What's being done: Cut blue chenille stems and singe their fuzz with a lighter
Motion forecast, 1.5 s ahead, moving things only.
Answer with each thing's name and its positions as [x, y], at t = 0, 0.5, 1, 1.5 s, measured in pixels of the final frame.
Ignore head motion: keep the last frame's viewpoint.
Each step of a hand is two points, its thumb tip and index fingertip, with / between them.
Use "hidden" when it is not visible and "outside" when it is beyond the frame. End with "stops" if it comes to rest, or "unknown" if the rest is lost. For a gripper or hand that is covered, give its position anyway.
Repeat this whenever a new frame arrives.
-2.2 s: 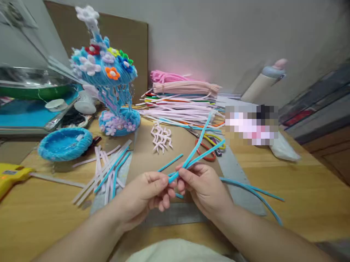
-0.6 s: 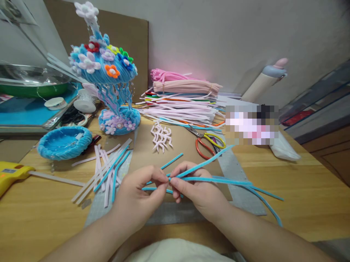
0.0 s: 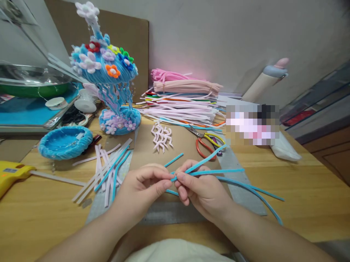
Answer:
blue chenille stem: [208, 172] [196, 165] [184, 170] [155, 205]
blue chenille stem: [200, 164] [196, 161] [193, 169] [177, 179]
left hand: [173, 182]/[173, 182] [170, 177]/[164, 186] [163, 198]/[164, 194] [177, 193]/[169, 193]
right hand: [178, 173]/[179, 176] [186, 164]/[187, 164] [207, 154]/[204, 157] [168, 186]/[170, 190]

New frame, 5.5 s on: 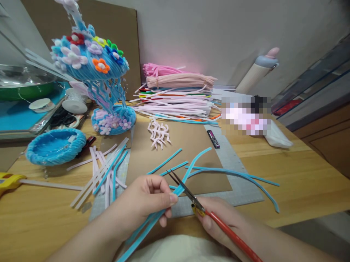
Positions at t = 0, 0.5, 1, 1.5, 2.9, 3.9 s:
red and yellow handled scissors: hidden [217, 172] [211, 131] [219, 136] stops
blue chenille stem: [149, 221] [147, 197] [147, 190] [153, 182] [149, 182] [185, 155]
blue chenille stem: [167, 207] [141, 212] [143, 209] [159, 182] [163, 179] [187, 153]
short blue chenille stem piece: hidden [191, 161] [191, 161] [189, 139] [172, 173] [160, 164]
left hand: [182, 196]/[168, 203] [168, 177]/[159, 186] [164, 170]/[158, 180] [161, 159]/[153, 160] [169, 159]/[163, 165] [181, 187]/[184, 183]

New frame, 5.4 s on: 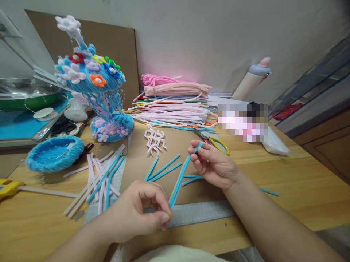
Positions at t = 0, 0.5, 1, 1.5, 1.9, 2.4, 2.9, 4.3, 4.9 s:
blue chenille stem: [180, 175] [181, 169] [181, 173] [181, 176] [181, 176] [180, 175] [179, 170] [182, 186] [170, 186]
blue chenille stem: [182, 176] [183, 171] [183, 175] [182, 178] [183, 178] [182, 176] [183, 170] [184, 188] [166, 185]
left hand: [170, 218]/[167, 221] [171, 204]/[169, 204] [175, 217]/[182, 198] [177, 219]/[188, 205] [177, 225]/[188, 214] [179, 225]/[183, 227] [179, 225]/[185, 225] unknown
right hand: [199, 150]/[194, 143] [196, 143]/[193, 143] [192, 146]/[190, 145] [192, 147]/[190, 147] [191, 148]/[188, 147] [190, 150]/[186, 148] [181, 191]/[169, 184] [185, 161]/[187, 164] [181, 158]/[180, 161]

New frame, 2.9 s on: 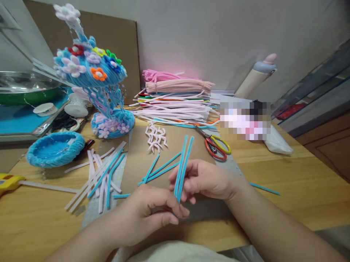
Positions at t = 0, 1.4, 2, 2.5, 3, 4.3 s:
blue chenille stem: [181, 167] [184, 184] [171, 183] [178, 171] [179, 163] [137, 136]
blue chenille stem: [185, 167] [186, 185] [168, 182] [165, 175] [105, 169] [86, 178]
long curved blue chenille stem: [194, 178] [194, 178] [194, 178] [194, 178] [194, 178] [231, 158]
right hand: [183, 188]/[171, 181] [187, 158]/[189, 161] [183, 155]/[182, 158] [190, 150]/[188, 152] [199, 140]/[199, 142] [193, 160]/[185, 161]

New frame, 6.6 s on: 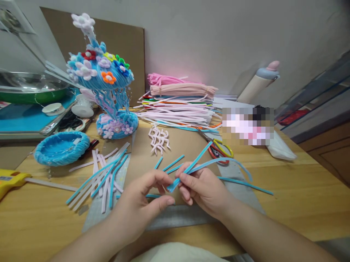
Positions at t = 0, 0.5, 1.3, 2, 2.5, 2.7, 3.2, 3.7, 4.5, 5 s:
blue chenille stem: [191, 166] [190, 170] [176, 164] [171, 159] [166, 148] [175, 154] [159, 140] [192, 164] [188, 165] [192, 161]
long curved blue chenille stem: [219, 160] [219, 157] [233, 131] [222, 124] [201, 130] stops
long blue chenille stem: [231, 180] [231, 180] [231, 180] [231, 180] [210, 179] [212, 170] [183, 144] [197, 158] [194, 157] [199, 153]
left hand: [173, 197]/[171, 187] [176, 203]/[177, 194] [170, 185]/[169, 182] [164, 180]/[163, 178] [162, 177]/[160, 171] [168, 181]/[163, 183] [161, 173]/[156, 175] [173, 187]/[167, 192] [178, 199]/[176, 199] [174, 189]/[178, 200]
right hand: [180, 173]/[178, 178] [180, 179]/[179, 184] [197, 149]/[198, 164] [224, 113]/[230, 124] [206, 181]/[205, 187] [202, 181]/[198, 188] [195, 179]/[195, 179] [171, 182]/[168, 182] [179, 181]/[176, 182] [176, 177]/[176, 179]

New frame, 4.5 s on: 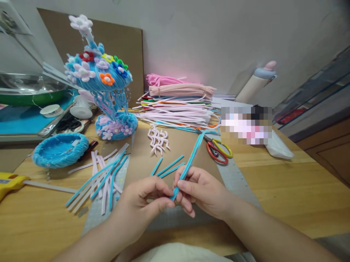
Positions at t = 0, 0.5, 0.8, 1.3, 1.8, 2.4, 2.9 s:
blue chenille stem: [188, 166] [191, 161] [188, 165] [187, 168] [185, 168] [163, 208] [152, 224]
long blue chenille stem: [192, 158] [198, 154] [193, 157] [197, 156] [197, 159] [186, 181] [169, 188]
left hand: [177, 200]/[175, 200] [173, 190]/[177, 201] [176, 198]/[177, 205] [177, 204]/[176, 210] [171, 197]/[167, 212] [160, 190]/[165, 190] [174, 195]/[168, 196]
right hand: [178, 181]/[176, 182] [176, 177]/[175, 180] [178, 178]/[177, 179] [176, 185]/[176, 188] [187, 164]/[185, 165] [188, 169]/[187, 170] [165, 189]/[167, 190]

